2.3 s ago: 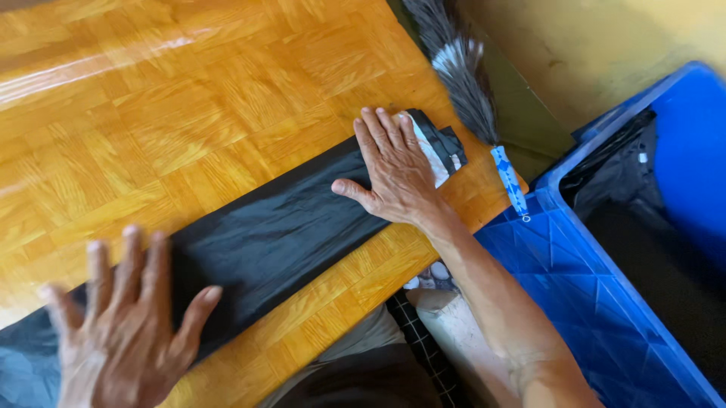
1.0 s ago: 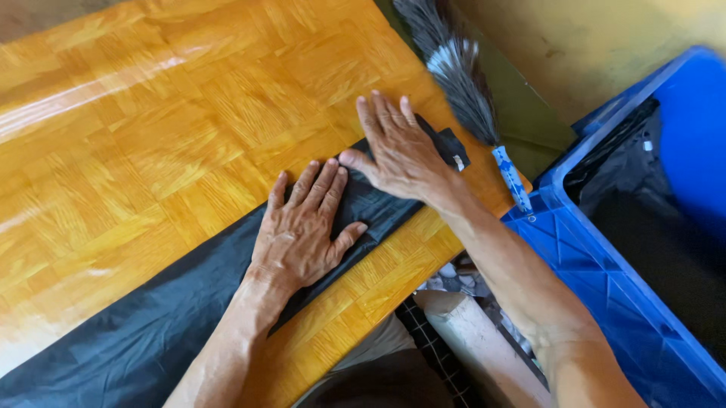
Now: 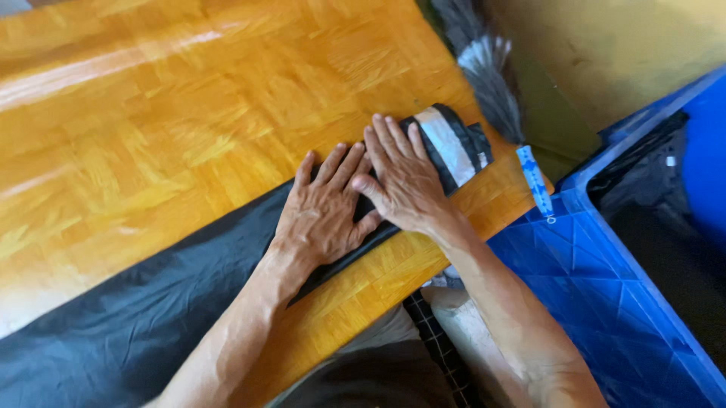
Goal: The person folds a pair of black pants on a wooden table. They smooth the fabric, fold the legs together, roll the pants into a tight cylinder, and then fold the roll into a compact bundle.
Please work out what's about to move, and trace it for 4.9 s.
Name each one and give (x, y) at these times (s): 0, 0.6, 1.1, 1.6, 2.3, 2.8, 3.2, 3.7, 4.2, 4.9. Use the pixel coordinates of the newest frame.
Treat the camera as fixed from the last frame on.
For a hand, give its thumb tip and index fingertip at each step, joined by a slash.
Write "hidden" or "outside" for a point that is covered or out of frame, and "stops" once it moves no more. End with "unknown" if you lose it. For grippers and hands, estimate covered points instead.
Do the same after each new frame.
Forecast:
black pants with reflective stripe: (216, 270) (171, 306) (177, 305) (161, 320) (139, 340) (126, 345) (114, 351) (96, 358) (62, 388) (79, 381)
left hand: (384, 218)/(371, 154) (304, 258)/(278, 202) (301, 261)/(276, 202) (290, 262)/(272, 204) (223, 306)/(188, 247) (151, 344)/(100, 287) (140, 342)/(92, 290) (67, 369)/(7, 330) (26, 386)/outside outside
right hand: (352, 180)/(368, 130) (342, 192)/(364, 132) (343, 210)/(356, 136) (260, 285)/(269, 189) (177, 361)/(189, 237) (176, 349)/(180, 239) outside/(94, 289) outside/(72, 300) outside/(2, 348) outside

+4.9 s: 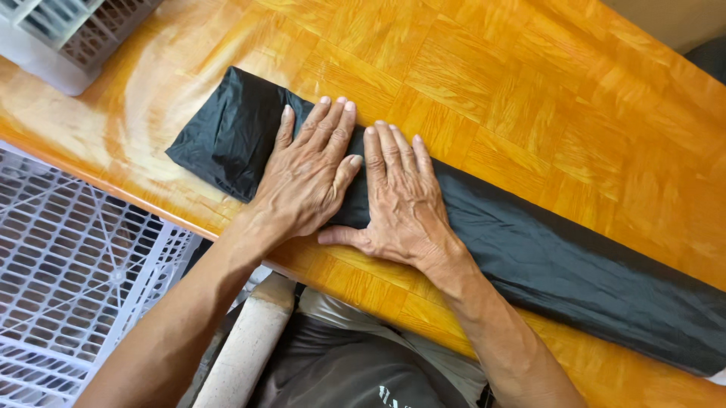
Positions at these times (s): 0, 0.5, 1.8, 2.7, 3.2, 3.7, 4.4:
black pants with reflective stripe: (425, 213) (428, 210) (438, 210) (448, 221) (474, 230) (446, 207) (494, 211)
left hand: (357, 159)/(352, 107) (333, 157)/(321, 103) (287, 120)/(261, 63) (393, 184)/(369, 114) (456, 230)/(468, 174) (399, 204)/(411, 139) (581, 284)/(629, 248)
right hand: (317, 241)/(369, 131) (299, 240)/(331, 117) (293, 227)/(319, 117) (410, 256)/(477, 167) (538, 280)/(583, 213) (516, 258)/(568, 195) (571, 262)/(640, 225)

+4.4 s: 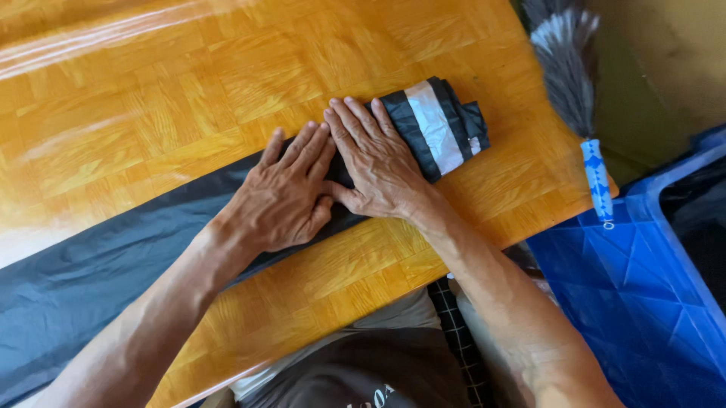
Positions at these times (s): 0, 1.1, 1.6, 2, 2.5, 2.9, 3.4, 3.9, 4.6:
black pants with reflective stripe: (181, 238) (220, 204) (205, 212) (199, 218) (199, 215) (206, 225) (173, 233) (167, 236) (155, 246)
left hand: (333, 201)/(336, 137) (369, 198)/(381, 143) (366, 197)/(379, 139) (367, 201)/(382, 142) (373, 206)/(381, 121) (375, 192)/(378, 102) (323, 76)/(348, 67) (341, 120)/(360, 105) (333, 118)/(354, 88)
right hand: (321, 186)/(326, 111) (464, 156)/(478, 141) (425, 134)/(447, 144) (387, 138)/(427, 125) (377, 132)/(407, 123) (402, 150)/(412, 135) (353, 181)/(328, 149) (398, 192)/(344, 140) (327, 152)/(323, 101)

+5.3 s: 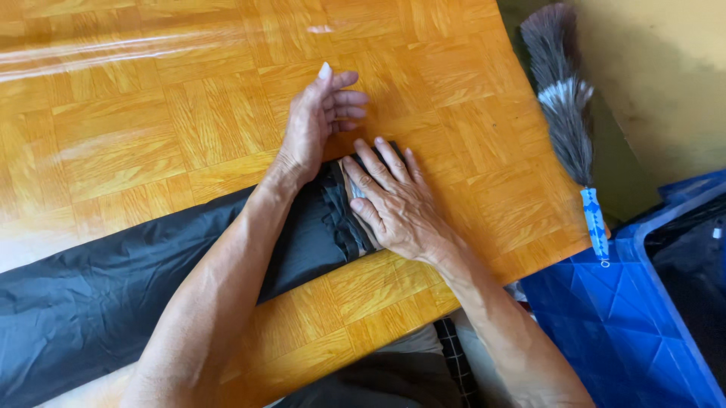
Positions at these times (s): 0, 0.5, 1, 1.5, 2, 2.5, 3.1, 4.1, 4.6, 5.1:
black pants with reflective stripe: (176, 266) (159, 280) (188, 272) (203, 268) (223, 250) (213, 256) (204, 259) (230, 254) (242, 259) (232, 255)
left hand: (323, 70)/(358, 77) (369, 210)/(370, 181) (358, 211)/(354, 186) (359, 208)/(350, 182) (357, 218)/(355, 181) (363, 217)/(360, 178) (363, 214)/(359, 178) (369, 214)/(379, 171) (434, 138)/(390, 121) (405, 167)/(407, 132)
right hand: (355, 203)/(344, 162) (364, 205)/(354, 153) (384, 182)/(379, 149) (362, 197)/(373, 148) (355, 203)/(364, 155) (375, 185)/(377, 140) (361, 124)/(354, 131) (387, 280)/(410, 178) (398, 236)/(423, 171) (425, 226)/(413, 177)

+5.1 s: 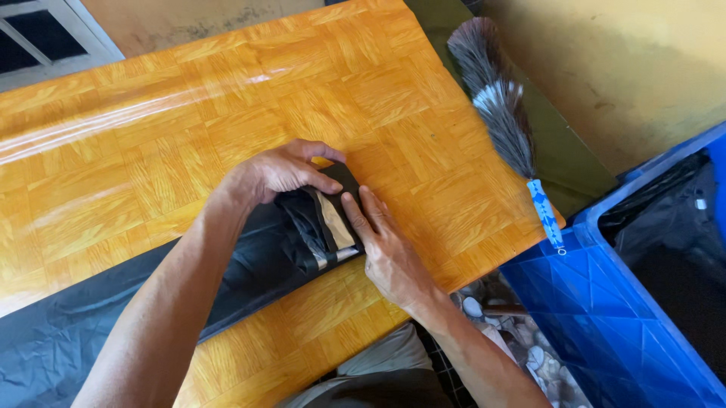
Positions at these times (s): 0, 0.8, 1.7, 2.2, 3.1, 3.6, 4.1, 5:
black pants with reflective stripe: (181, 292) (174, 289) (180, 286) (186, 287) (176, 292) (171, 295) (166, 299) (153, 301)
left hand: (340, 188)/(344, 155) (328, 191)/(330, 162) (320, 199)/(335, 166) (325, 186)/(326, 155) (329, 186)/(335, 173) (316, 190)/(322, 149) (311, 173)/(310, 166) (310, 227)/(299, 175)
right hand: (370, 239)/(343, 196) (372, 241)/(334, 208) (357, 235)/(310, 213) (365, 238)/(319, 210) (366, 263)/(319, 209) (304, 207)/(318, 161) (291, 217)/(313, 164) (306, 226)/(316, 169)

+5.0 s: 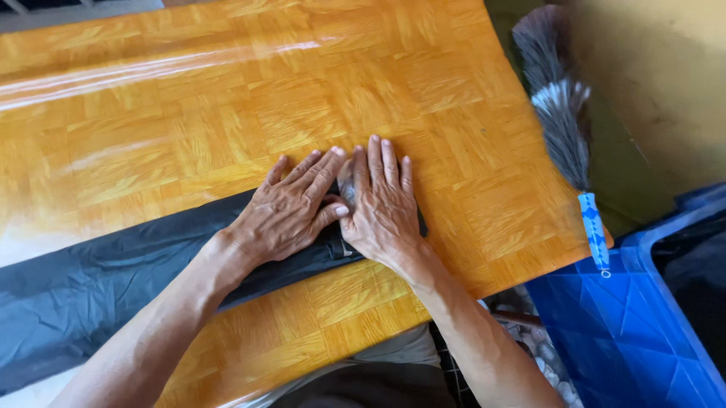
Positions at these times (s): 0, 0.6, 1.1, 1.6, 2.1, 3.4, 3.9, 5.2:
black pants with reflective stripe: (181, 263) (126, 285) (164, 274) (200, 262) (187, 269) (154, 283) (115, 302) (87, 306)
left hand: (347, 210)/(343, 153) (301, 278)/(301, 217) (335, 261)/(341, 188) (338, 252)/(344, 190) (335, 254)/(337, 191) (310, 245)/(302, 224) (304, 253)/(292, 236) (224, 193)/(228, 165)
right hand: (340, 207)/(360, 149) (326, 204)/(348, 153) (342, 209)/(356, 146) (385, 174)/(380, 155) (361, 189)/(366, 160) (351, 229)/(367, 212) (294, 254)/(290, 219) (316, 270)/(266, 229)

